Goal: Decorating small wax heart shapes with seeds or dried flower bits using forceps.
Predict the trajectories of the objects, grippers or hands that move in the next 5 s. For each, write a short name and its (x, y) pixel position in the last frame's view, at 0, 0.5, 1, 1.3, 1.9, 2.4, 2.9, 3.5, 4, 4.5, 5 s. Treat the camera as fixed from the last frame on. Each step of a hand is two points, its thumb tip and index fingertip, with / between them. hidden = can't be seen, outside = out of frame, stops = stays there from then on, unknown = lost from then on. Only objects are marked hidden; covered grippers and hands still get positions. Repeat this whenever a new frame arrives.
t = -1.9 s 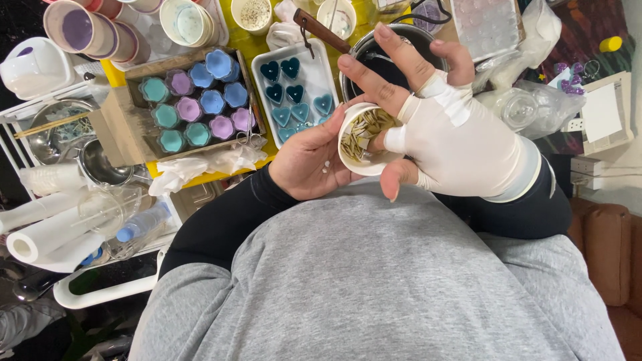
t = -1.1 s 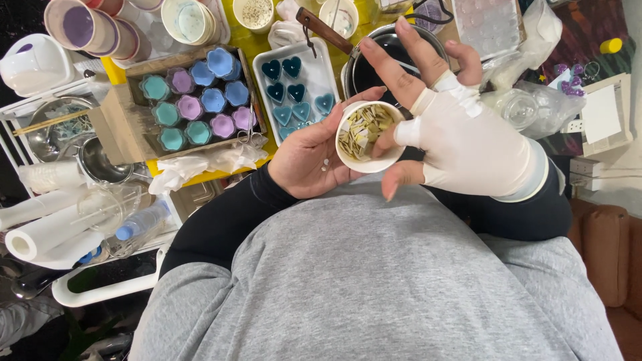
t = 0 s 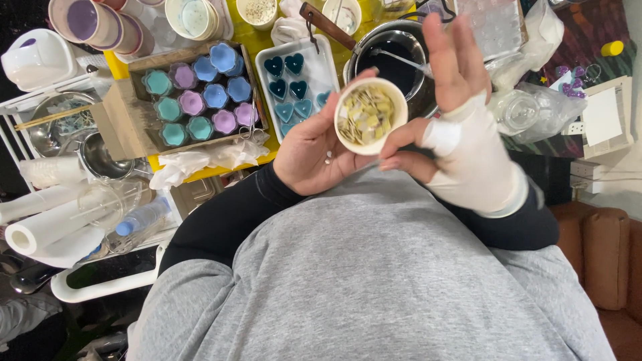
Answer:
paper cup of yellow and white flakes: (370, 115) (358, 96) (351, 101) (346, 114) (264, 127) (228, 111) (234, 113) stops
light blue wax heart: hidden hidden hidden hidden hidden (355, 117) (355, 117) (355, 117) (360, 121) (361, 121) (349, 131)
small white flake: (329, 154) (328, 150) (321, 155) (312, 161) (191, 186) (187, 189) (206, 175) (260, 158) (262, 163) (261, 166) (279, 167)
left hand: (328, 93)/(372, 73) (315, 83)/(352, 54) (307, 91)/(346, 60) (297, 97)/(341, 70) (142, 146)/(163, 106) (145, 149)/(164, 116) (178, 125)/(203, 97) (245, 102)/(279, 83) (247, 109)/(280, 90) (245, 112)/(280, 94) (269, 113)/(313, 104)
right hand: (379, 163)/(386, 141) (346, 153)/(344, 122) (353, 162)/(372, 127) (344, 151)/(373, 100) (274, 152)/(258, 106) (240, 135)/(216, 95) (301, 115)/(305, 103) (356, 138)/(376, 114) (355, 131)/(371, 110) (357, 129)/(374, 115) (338, 145)/(358, 118)

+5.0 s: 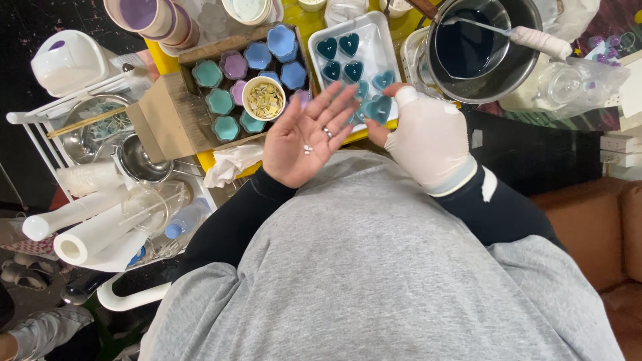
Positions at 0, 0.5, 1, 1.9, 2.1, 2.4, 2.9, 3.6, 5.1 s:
light blue wax heart: (377, 109) (342, 120) (366, 103) (382, 86) (379, 83) (380, 80) (379, 75) (383, 110) (362, 124)
small white flake: (307, 148) (318, 155) (331, 147) (352, 134) (349, 133) (349, 130) (348, 130) (347, 145) (327, 156)
left hand: (296, 93)/(340, 83) (306, 94)/(359, 92) (295, 64)/(388, 59) (306, 57)/(395, 40) (303, 56)/(394, 33) (303, 54)/(393, 35) (303, 52)/(391, 31) (340, 67)/(412, 66) (304, 78)/(392, 88)
right hand: (367, 123)/(387, 94) (329, 141)/(353, 105) (345, 170)/(350, 152) (353, 150)/(360, 138) (354, 150)/(360, 138) (354, 152)/(355, 135) (351, 152)/(352, 139) (439, 109)/(451, 104) (402, 114)/(405, 103)

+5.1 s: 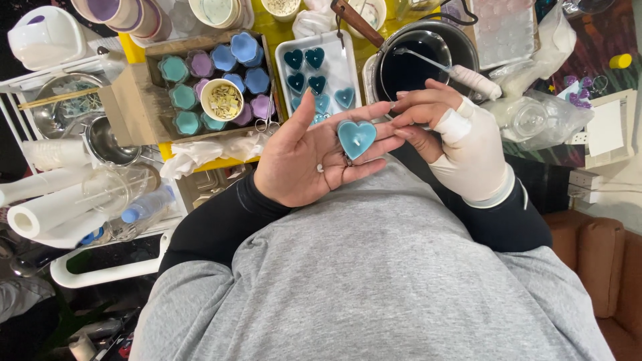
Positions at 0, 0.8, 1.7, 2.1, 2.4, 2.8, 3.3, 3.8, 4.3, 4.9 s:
light blue wax heart: (356, 137) (361, 143) (359, 146) (357, 146) (356, 141) (356, 136) (356, 137) (357, 135) (356, 133) (365, 85)
small white flake: hidden hidden hidden hidden (368, 138) hidden hidden hidden (368, 130) (376, 76)
small white flake: (320, 167) (324, 172) (323, 174) (322, 173) (320, 171) (323, 167) (322, 168) (323, 167) (322, 166) (343, 135)
left hand: (304, 88)/(388, 106) (313, 97)/(387, 119) (319, 102)/(388, 122) (318, 100)/(388, 122) (321, 104)/(385, 115) (333, 112)/(380, 111) (333, 112)/(381, 111) (334, 111)/(381, 112) (336, 103)/(390, 98) (338, 70)/(378, 41)
right hand: (396, 132)/(400, 122) (379, 147)/(385, 136) (377, 157)/(376, 137) (375, 156)/(377, 135) (374, 157)/(383, 135) (368, 145)/(375, 136) (370, 143)/(368, 139) (374, 140)/(369, 138) (386, 162)/(410, 119) (346, 158)/(353, 143)

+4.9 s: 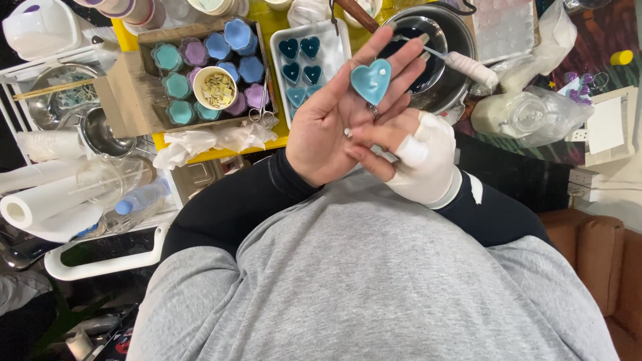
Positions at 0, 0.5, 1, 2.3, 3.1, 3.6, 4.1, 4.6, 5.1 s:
light blue wax heart: (371, 80) (371, 85) (366, 89) (361, 100) (380, 115) stops
small white flake: (382, 71) (381, 76) (377, 81) (372, 92) (391, 113) (391, 115) (385, 108) stops
small white flake: (347, 131) (346, 135) (346, 138) (338, 147) hidden hidden hidden hidden hidden
left hand: (344, 64)/(385, 34) (344, 75)/(374, 36) (338, 71)/(385, 46) (334, 76)/(390, 57) (356, 89)/(404, 85) (357, 90)/(409, 86) (349, 85)/(402, 77) (352, 88)/(404, 79) (352, 89)/(401, 85)
right hand: (350, 155)/(357, 140) (346, 147)/(351, 128) (385, 126)/(384, 122) (378, 129)/(391, 115) (374, 138)/(384, 126) (377, 134)/(378, 125) (385, 149)/(401, 129) (375, 143)/(377, 133) (369, 145)/(378, 125)

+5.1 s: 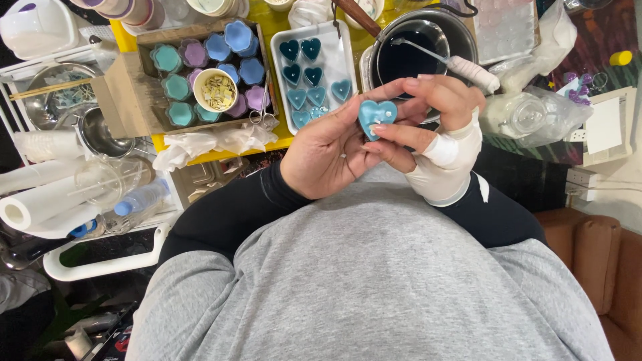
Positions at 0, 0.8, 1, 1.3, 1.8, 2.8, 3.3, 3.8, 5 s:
light blue wax heart: (377, 116) (377, 117) (378, 117) (379, 118) (378, 122) (379, 124) (376, 122) (362, 99) (369, 128)
small white flake: (388, 113) (388, 114) (388, 114) (390, 117) (388, 120) (389, 123) (387, 121) (373, 91) (381, 128)
small white flake: (373, 128) (373, 130) hidden hidden hidden hidden hidden (362, 113) (361, 140)
left hand: (353, 92)/(402, 88) (353, 92)/(402, 86) (353, 94)/(401, 88) (355, 96)/(402, 90) (354, 95)/(406, 90) (353, 97)/(405, 97) (352, 94)/(409, 93) (336, 82)/(376, 54) (346, 105)/(387, 109)
right hand: (370, 147)/(379, 128) (371, 150)/(382, 129) (371, 146)/(381, 129) (370, 147)/(380, 132) (371, 148)/(368, 148) (369, 148)/(370, 142) (367, 154)/(366, 142) (372, 159)/(385, 149) (394, 124)/(398, 114)

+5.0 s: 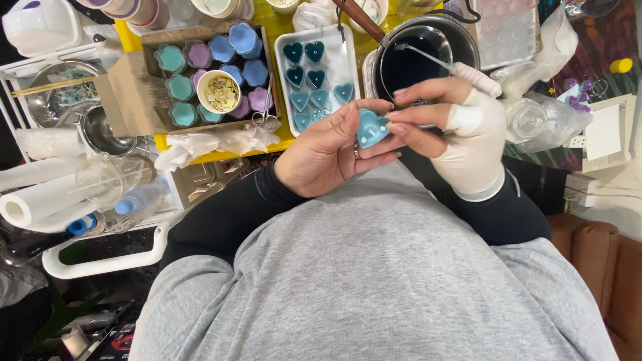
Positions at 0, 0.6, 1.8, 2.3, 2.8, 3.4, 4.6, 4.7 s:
light blue wax heart: (371, 128) (370, 135) (376, 135) (373, 135) (375, 135) (373, 131) (362, 111) (362, 112)
small white flake: (383, 128) hidden (387, 134) (387, 135) (387, 135) (386, 131) (371, 103) (371, 104)
small white flake: (363, 140) (365, 149) (367, 148) (367, 149) (367, 147) (367, 144) (366, 126) (366, 127)
left hand: (350, 105)/(389, 110) (353, 118)/(380, 119) (354, 120)/(380, 119) (356, 119)/(377, 120) (353, 118)/(380, 118) (355, 114)/(379, 116) (336, 105)/(354, 103) (336, 105)/(353, 104)
right hand: (396, 124)/(401, 114) (390, 139)/(397, 126) (403, 130)/(397, 110) (391, 132)/(393, 113) (398, 130)/(397, 106) (393, 123)/(396, 104) (373, 146)/(390, 132) (371, 147)/(383, 139)

